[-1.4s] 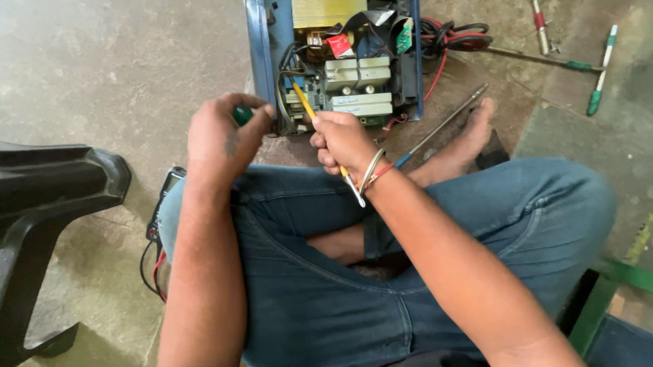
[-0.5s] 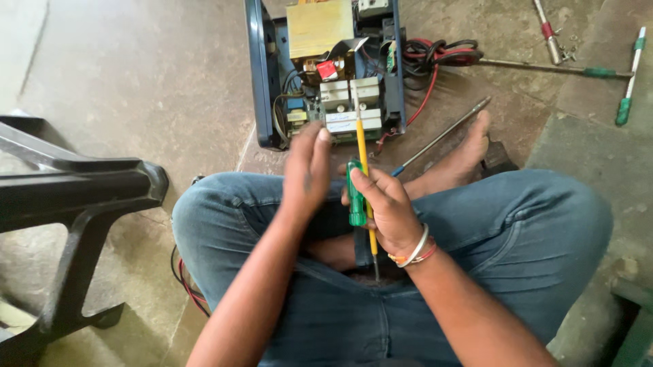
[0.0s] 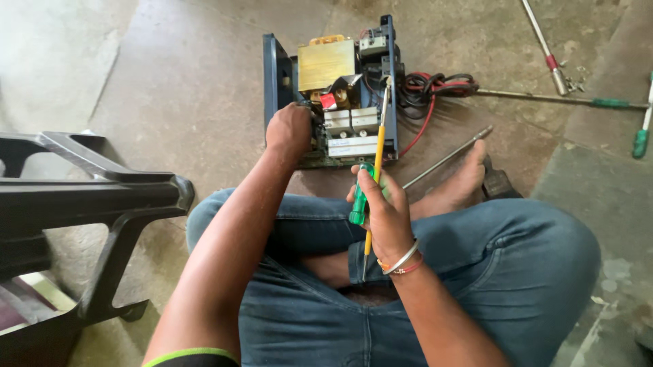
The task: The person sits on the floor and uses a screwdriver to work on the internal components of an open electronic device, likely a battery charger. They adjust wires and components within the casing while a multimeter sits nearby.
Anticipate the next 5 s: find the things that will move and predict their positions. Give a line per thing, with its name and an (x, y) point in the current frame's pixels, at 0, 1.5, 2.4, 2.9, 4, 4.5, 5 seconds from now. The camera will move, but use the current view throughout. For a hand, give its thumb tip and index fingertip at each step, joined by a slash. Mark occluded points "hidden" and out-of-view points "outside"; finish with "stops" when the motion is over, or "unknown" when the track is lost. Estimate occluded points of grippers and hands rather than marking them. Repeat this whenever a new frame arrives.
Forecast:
yellow screwdriver shaft: (377, 171) (368, 158) (367, 155) (368, 153) (354, 179) (324, 180) (302, 88)
green screwdriver handle: (360, 196) (354, 191) (354, 192) (354, 191) (347, 203) (317, 200) (231, 93)
left hand: (299, 125)/(303, 125) (300, 120)/(293, 127) (296, 125)/(289, 129) (291, 126)/(284, 128) (303, 140)/(303, 127) (322, 181)/(334, 174) (229, 41)/(250, 53)
right hand: (365, 173)/(352, 171) (353, 173)/(347, 170) (352, 175)/(347, 171) (354, 175)/(348, 173) (338, 189)/(340, 189) (326, 204)/(324, 180) (355, 105)/(345, 97)

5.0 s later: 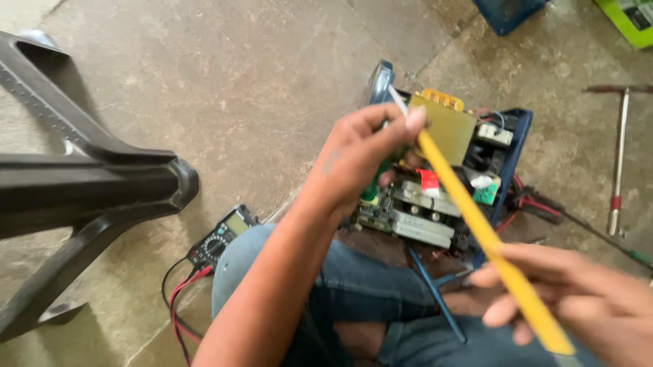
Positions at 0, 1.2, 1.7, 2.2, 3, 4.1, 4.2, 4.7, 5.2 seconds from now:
yellow screwdriver shaft: (488, 236) (434, 62) (433, 77) (442, 89) (449, 94) (436, 60) (430, 63) (413, 82) (426, 66)
green screwdriver handle: (375, 178) (314, 124) hidden hidden (301, 137) (333, 113) (333, 115) (327, 121) (318, 148)
left hand: (419, 121)/(423, 134) (319, 127)/(318, 113) (299, 208)/(289, 208) (266, 162)/(286, 148) (281, 136)/(294, 122) (332, 105)/(330, 101) (332, 105)/(330, 100) (326, 98)/(329, 93) (318, 148)/(317, 135)
right hand: (545, 295)/(511, 249) (433, 59)/(420, 67) (434, 69)/(422, 79) (441, 80)/(434, 93) (449, 81)/(445, 90) (445, 35)/(431, 60) (436, 40)/(425, 63) (432, 41)/(423, 55) (439, 30)/(427, 43)

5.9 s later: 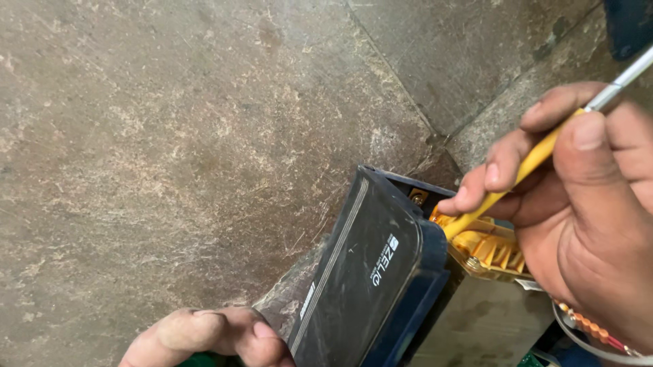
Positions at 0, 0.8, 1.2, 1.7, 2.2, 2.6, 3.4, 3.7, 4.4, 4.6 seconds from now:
yellow screwdriver shaft: (522, 171) (495, 144) (484, 126) outside outside outside outside outside outside outside
green screwdriver handle: (202, 361) (208, 360) outside outside (298, 292) (300, 288) (323, 324) (317, 338) outside outside
left hand: (216, 343)/(219, 307) (225, 345)/(212, 282) outside/(246, 305) outside (359, 308)/(348, 258) (356, 304)/(350, 253) (395, 363)/(379, 289) outside/(383, 302) outside/(360, 354) outside
right hand: (593, 122)/(531, 123) (540, 93)/(497, 108) (520, 66)/(485, 82) outside outside outside outside outside outside outside

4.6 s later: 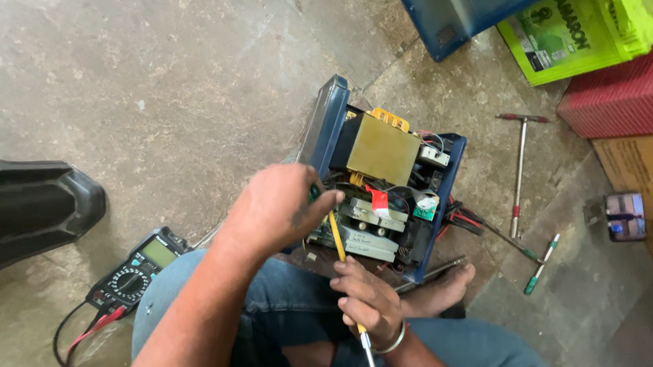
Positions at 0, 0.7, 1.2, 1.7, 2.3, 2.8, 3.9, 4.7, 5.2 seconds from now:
yellow screwdriver shaft: (348, 277) (361, 266) (390, 235) (360, 265) (377, 229) (357, 247) (351, 267) (350, 258) (316, 245)
green screwdriver handle: (314, 192) (323, 277) (358, 250) (356, 257) (353, 240) (328, 283) hidden (341, 270) hidden
left hand: (339, 198)/(311, 204) (348, 234)/(354, 243) (355, 206)/(365, 215) (345, 210)/(357, 215) (342, 195)/(360, 196) (314, 241)/(325, 227) (345, 227)/(356, 221) (336, 218)/(350, 212) (320, 209)/(337, 202)
right hand: (341, 312)/(348, 298) (362, 298)/(355, 277) (403, 246)/(389, 240) (362, 295)/(364, 286) (381, 244)/(373, 235) (352, 254)/(349, 236) (349, 290)/(352, 296) (344, 292)/(338, 284) (307, 290)/(303, 266)

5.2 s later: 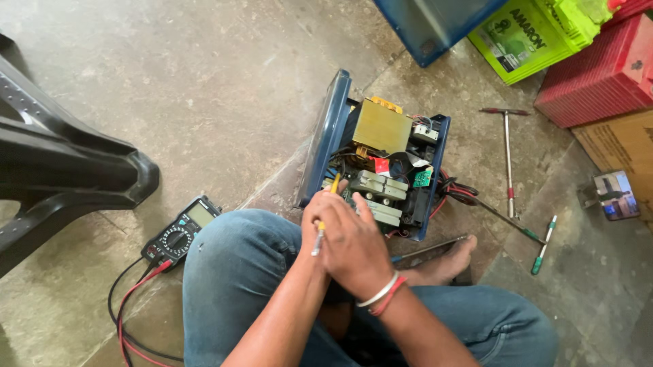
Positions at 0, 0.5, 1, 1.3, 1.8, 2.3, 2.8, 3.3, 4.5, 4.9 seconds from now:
yellow screwdriver shaft: (326, 209) (351, 218) (345, 222) (336, 216) (363, 231) (366, 222) stops
green screwdriver handle: hidden hidden hidden hidden (352, 257) (354, 219) (357, 221) (359, 222) stops
left hand: (328, 189)/(343, 183) (339, 194)/(352, 193) (339, 196)/(353, 191) (330, 195)/(345, 193) (352, 206)/(364, 202) (368, 210)/(373, 220) (371, 215)/(370, 222) stops
right hand: (321, 232)/(316, 209) (348, 235)/(342, 223) (344, 247)/(336, 234) (331, 237)/(324, 222) (374, 251)/(362, 239) (377, 247)/(374, 245) (375, 248)/(368, 255) (375, 249)/(367, 254) (379, 248)/(370, 250) (378, 251)/(371, 257)

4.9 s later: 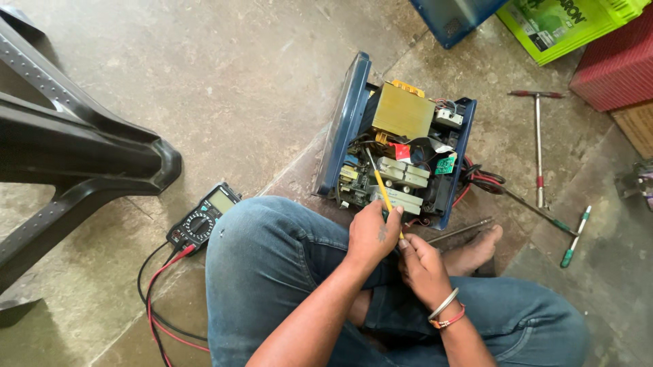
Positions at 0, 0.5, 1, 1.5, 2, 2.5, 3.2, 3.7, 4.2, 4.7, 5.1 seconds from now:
yellow screwdriver shaft: (391, 211) (386, 212) (385, 210) (383, 209) (394, 213) (413, 213) (429, 208) (421, 193) (400, 187) (440, 164) (443, 170)
green screwdriver handle: (385, 214) (381, 214) (380, 211) hidden hidden hidden hidden (361, 151) (379, 161) (343, 134) (297, 144)
grey ribbon cable: hidden (341, 190) (341, 190) (341, 190) (339, 179) (337, 168) (356, 160) (381, 162) (389, 167) (394, 168) (400, 175)
left hand: (399, 207)/(391, 211) (395, 210)/(387, 207) (393, 208)/(382, 209) (391, 208)/(382, 209) (371, 187)/(364, 179) (353, 199)/(343, 185) (347, 173)/(344, 174) (376, 157)/(383, 143) (388, 169)/(388, 158) (348, 135)/(348, 129) (341, 145)/(341, 137)
right hand: (401, 243)/(394, 249) (397, 241)/(392, 237) (392, 238)/(390, 227) (389, 240)/(388, 230) (398, 243)/(395, 230) (419, 250)/(415, 234) (430, 249)/(428, 231) (415, 231)/(417, 225) (385, 218)/(386, 197) (407, 196)/(396, 198) (411, 196)/(399, 198)

